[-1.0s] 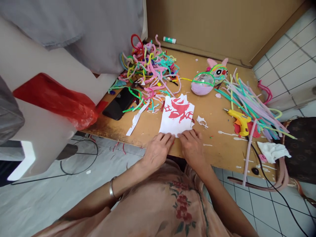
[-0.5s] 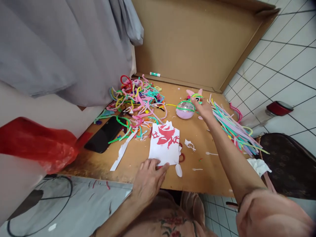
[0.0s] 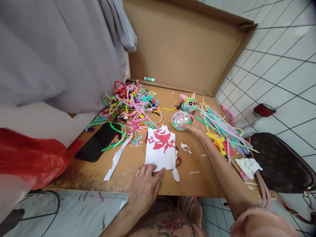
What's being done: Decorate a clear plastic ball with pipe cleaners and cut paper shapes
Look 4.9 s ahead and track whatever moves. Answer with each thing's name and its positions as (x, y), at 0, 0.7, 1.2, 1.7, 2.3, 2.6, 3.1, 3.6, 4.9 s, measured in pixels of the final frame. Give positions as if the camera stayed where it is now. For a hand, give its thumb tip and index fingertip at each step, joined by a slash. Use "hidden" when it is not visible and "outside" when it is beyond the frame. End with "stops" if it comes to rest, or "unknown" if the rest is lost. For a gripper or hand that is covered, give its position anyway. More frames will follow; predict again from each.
clear plastic ball with green and lilac trim: (181, 120) (186, 117) stops
right hand: (179, 123)/(185, 114) (183, 125)/(191, 112) (183, 126)/(190, 114) (182, 125)/(190, 110) (183, 123)/(193, 114) (182, 122)/(192, 111) (183, 122)/(192, 113) (182, 122)/(193, 110) (179, 166)/(178, 166)

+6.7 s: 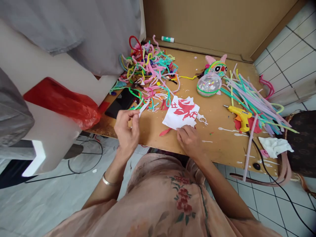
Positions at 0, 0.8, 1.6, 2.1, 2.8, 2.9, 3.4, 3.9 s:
white paper sheet with red print: (181, 113) (192, 110) (176, 112) (183, 109) (182, 116) (182, 116) (183, 116) (188, 110)
right hand: (179, 131)/(177, 133) (196, 124)/(191, 122) (187, 135)/(187, 132) (185, 131)/(186, 134) (186, 131)/(189, 134) (186, 131)/(189, 134) (184, 133)/(187, 135) (191, 132)/(188, 137)

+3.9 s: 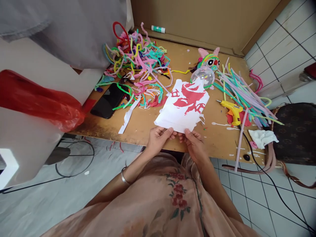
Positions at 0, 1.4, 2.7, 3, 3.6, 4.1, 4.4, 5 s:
white paper sheet with red print: (182, 107) (181, 110) (181, 109) (172, 106) (153, 94) (155, 99) (154, 99) (158, 98)
red-handled scissors: hidden hidden hidden hidden (180, 120) (178, 121) (192, 127) (178, 131)
left hand: (175, 129)/(175, 133) (178, 130)/(176, 133) (175, 128)/(174, 131) (172, 121)/(170, 125) (157, 103)/(155, 109) (157, 108)/(156, 113) (157, 108)/(156, 113) (161, 107)/(160, 112)
right hand: (185, 129)/(182, 135) (183, 131)/(181, 135) (179, 128)/(181, 135) (175, 120)/(177, 126) (188, 118)/(183, 117) (182, 124)/(178, 119) (190, 133)/(186, 123) (172, 139)/(172, 127)

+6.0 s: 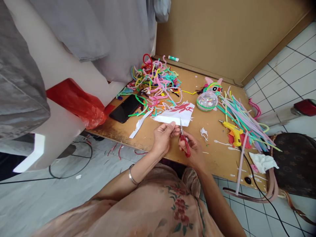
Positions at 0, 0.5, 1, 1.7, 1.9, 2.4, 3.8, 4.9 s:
white paper sheet with red print: (176, 115) (179, 114) (179, 120) (181, 121) (183, 121) (185, 122) (179, 127) (186, 125)
red-handled scissors: (184, 138) (186, 139) (191, 143) (193, 146) (193, 146) (194, 147) (187, 146) (188, 145)
left hand: (177, 123)/(175, 127) (178, 123)/(177, 128) (178, 126)/(177, 130) (180, 129)/(178, 134) (181, 130)/(178, 134) (180, 131)/(178, 136) (175, 135)/(169, 139) (178, 136)/(173, 140)
right hand: (180, 141)/(177, 134) (182, 142)/(179, 136) (185, 146)/(182, 138) (187, 148)/(183, 141) (187, 148)/(183, 142) (188, 150)/(183, 145) (183, 151)/(183, 148) (187, 149)/(183, 147)

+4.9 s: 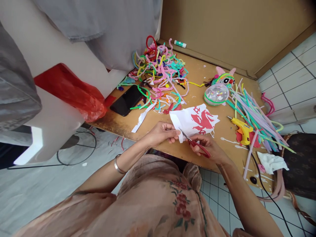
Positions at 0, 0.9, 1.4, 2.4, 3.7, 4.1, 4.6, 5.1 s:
white paper sheet with red print: (194, 121) (192, 122) (190, 121) (194, 120) (195, 107) (194, 97) (277, 80) (269, 87)
red-handled scissors: (194, 144) (194, 143) (196, 141) (195, 139) (203, 147) (194, 137) stops
small folded white paper cutout: hidden hidden hidden (180, 140) (188, 118) (194, 112) (209, 103) (197, 101)
left hand: (184, 134)/(178, 137) (185, 137)/(178, 139) (183, 138)/(179, 139) (183, 140)/(179, 141) (195, 120)/(188, 122) (200, 112)/(192, 112) (213, 105)/(208, 107) (200, 101)/(196, 103)
right hand: (193, 148)/(188, 144) (191, 148)/(187, 142) (191, 147)/(187, 139) (193, 146)/(186, 137) (205, 154)/(202, 144) (197, 136)/(198, 126) (271, 99)/(277, 102) unknown

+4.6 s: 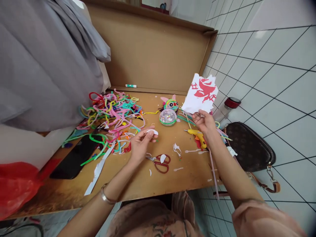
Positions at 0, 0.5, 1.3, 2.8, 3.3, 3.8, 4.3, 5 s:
clear plastic ball with green and lilac trim: (168, 117) (168, 117) (168, 117) (168, 117) (168, 117) (167, 123) stops
white paper sheet with red print: (200, 94) (199, 100) (197, 109) stops
red-handled scissors: (160, 162) (160, 162) (180, 141) (191, 138) (189, 138) stops
small folded white paper cutout: (153, 132) (148, 131) (147, 131) (187, 149) (166, 141) (145, 129) (156, 128) (159, 126)
left hand: (154, 133)/(155, 134) (149, 131)/(149, 132) (147, 131)/(148, 132) (189, 147)/(189, 151) (166, 141)/(167, 144) (143, 127)/(145, 130) (155, 128)/(156, 130) (159, 125)/(159, 127)

